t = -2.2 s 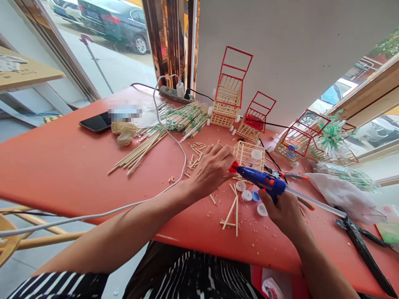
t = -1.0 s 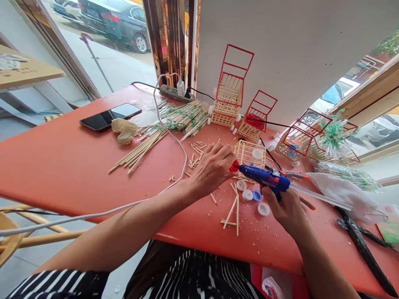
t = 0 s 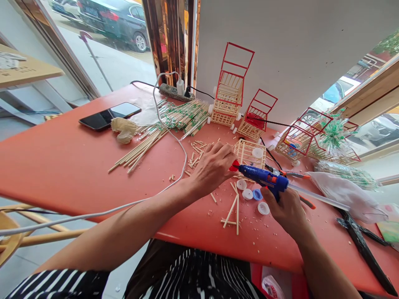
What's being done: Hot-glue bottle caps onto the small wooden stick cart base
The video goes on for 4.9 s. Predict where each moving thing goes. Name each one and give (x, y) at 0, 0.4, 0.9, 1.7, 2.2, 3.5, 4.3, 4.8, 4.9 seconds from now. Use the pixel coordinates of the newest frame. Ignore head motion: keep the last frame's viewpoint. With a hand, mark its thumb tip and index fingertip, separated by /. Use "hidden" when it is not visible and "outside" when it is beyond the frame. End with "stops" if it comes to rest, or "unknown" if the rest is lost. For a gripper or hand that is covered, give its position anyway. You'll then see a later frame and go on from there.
blue hot glue gun: (268, 179) (268, 179) (268, 179) (268, 179) (267, 179) (268, 179) (270, 179) (278, 173) (279, 172)

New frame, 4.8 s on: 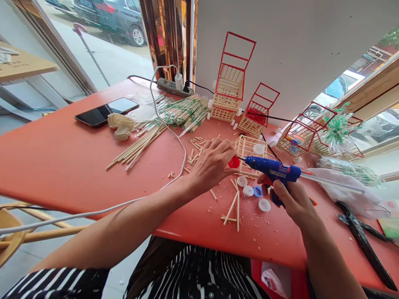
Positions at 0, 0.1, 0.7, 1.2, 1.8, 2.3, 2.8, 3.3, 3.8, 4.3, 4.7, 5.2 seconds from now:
blue hot glue gun: (280, 169) (281, 168) (281, 169) (272, 172) stops

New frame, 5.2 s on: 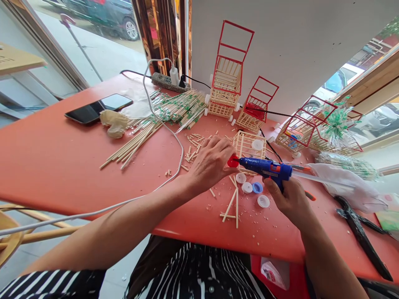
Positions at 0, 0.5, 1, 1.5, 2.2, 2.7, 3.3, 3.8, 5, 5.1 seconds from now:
right hand: (263, 176)/(273, 191) (263, 178)/(275, 193) (263, 179)/(276, 195) (266, 177)/(273, 193) (264, 177)/(275, 193) (264, 177)/(274, 193) (263, 179)/(279, 195) stops

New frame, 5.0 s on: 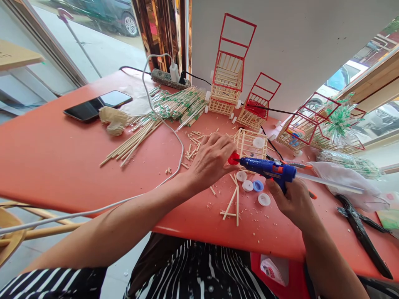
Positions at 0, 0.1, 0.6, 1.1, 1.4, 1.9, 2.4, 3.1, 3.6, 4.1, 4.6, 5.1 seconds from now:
blue hot glue gun: (273, 169) (273, 170) (274, 169) (270, 172) (271, 170) (272, 170) (290, 167) (288, 169) (277, 172) (292, 169) (298, 160) (293, 164)
red bottle cap: (234, 158) (233, 158) (234, 159) (233, 160) (234, 161) (233, 158) (236, 157) (239, 158) (238, 158) (240, 158) (240, 145) (236, 144)
left hand: (241, 166)/(232, 156) (241, 165)/(232, 156) (239, 166)/(232, 155) (240, 166)/(233, 158) (242, 169)/(233, 158) (240, 165)/(232, 156) (242, 167)/(238, 155) (245, 165)/(245, 152) (244, 163)/(242, 155) (250, 167)/(244, 155) (240, 141)/(237, 148) (237, 134)/(237, 148)
right hand: (265, 178)/(281, 195) (264, 178)/(282, 196) (265, 177)/(282, 194) (263, 179)/(275, 193) (263, 178)/(276, 193) (264, 177)/(278, 192) (280, 176)/(273, 185) (280, 177)/(280, 191) (270, 180)/(282, 195) (283, 177)/(277, 188) (304, 168)/(285, 182) (291, 171)/(271, 184)

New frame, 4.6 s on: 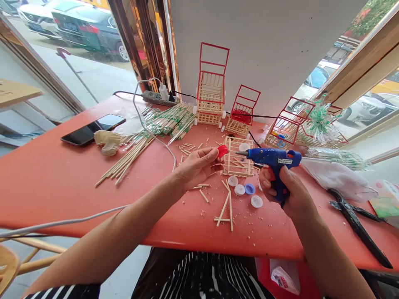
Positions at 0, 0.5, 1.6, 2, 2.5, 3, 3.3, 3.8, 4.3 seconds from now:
blue hot glue gun: (276, 159) (273, 163) (356, 146) (337, 146) (332, 145) (332, 144) (334, 145) (340, 145) (325, 146)
red bottle cap: (223, 151) (220, 151) (225, 147) (241, 158) stops
left hand: (221, 148)/(222, 155) (219, 142)/(222, 154) (231, 150)/(223, 144) (241, 161)/(243, 155) (239, 160)/(239, 154) (238, 161)/(238, 151) (239, 154)/(238, 143) (239, 186)/(238, 189) (244, 191)/(250, 190)
right hand: (280, 166)/(269, 181) (270, 170)/(258, 185) (369, 148)/(329, 159) (363, 150)/(310, 157) (347, 150)/(306, 156) (341, 150)/(306, 156) (342, 150)/(308, 155) (353, 149)/(311, 154) (343, 149)/(303, 156)

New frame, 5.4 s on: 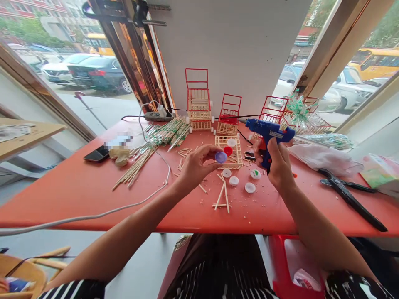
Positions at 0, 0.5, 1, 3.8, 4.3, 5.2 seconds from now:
blue hot glue gun: (270, 132) (251, 151) (244, 160) (242, 158) (238, 159) (244, 157)
blue bottle cap: (221, 157) (214, 161) (207, 157) stops
left hand: (224, 163)/(222, 154) (220, 166)/(214, 157) (212, 159)/(206, 152) stops
right hand: (273, 135)/(259, 149) (245, 159)/(238, 166) (236, 168)/(243, 176) (235, 167)/(243, 177) (229, 168)/(249, 178) (236, 168)/(241, 175)

